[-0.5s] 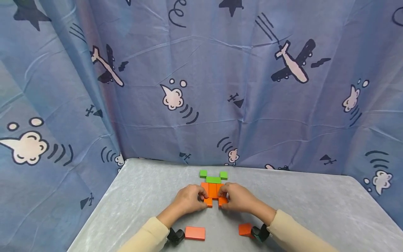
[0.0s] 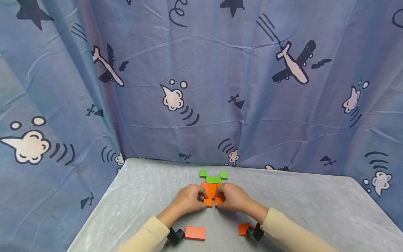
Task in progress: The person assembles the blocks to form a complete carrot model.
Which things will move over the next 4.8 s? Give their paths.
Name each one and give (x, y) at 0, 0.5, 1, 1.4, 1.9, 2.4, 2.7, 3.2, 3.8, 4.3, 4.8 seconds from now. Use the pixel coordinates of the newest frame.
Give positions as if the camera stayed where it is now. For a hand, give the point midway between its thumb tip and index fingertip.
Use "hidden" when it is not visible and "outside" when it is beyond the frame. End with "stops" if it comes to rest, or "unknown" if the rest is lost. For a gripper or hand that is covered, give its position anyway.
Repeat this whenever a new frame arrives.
red-orange rectangular block: (195, 233) (195, 233) (195, 233) (195, 233) (195, 233) (196, 233) (197, 230) (208, 216) (210, 212) stops
left hand: (213, 202) (213, 202) (213, 203) (210, 206) (199, 229) (198, 232) (200, 229) (211, 215) (213, 211) stops
right hand: (224, 202) (222, 203) (223, 202) (227, 195) (229, 191) stops

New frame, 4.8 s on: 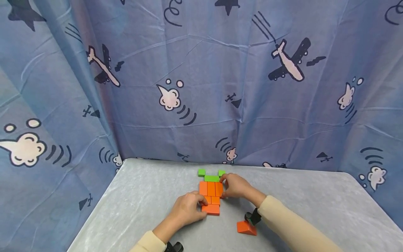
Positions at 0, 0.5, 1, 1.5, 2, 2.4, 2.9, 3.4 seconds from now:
orange triangular block: (246, 228) (246, 228) (246, 228) (246, 227) (245, 227) (244, 228) (219, 219) (209, 215)
left hand: (212, 209) (213, 205) (208, 186) stops
right hand: (227, 189) (233, 192) (246, 210) (250, 222) (251, 228) (251, 229) (226, 220) (216, 217)

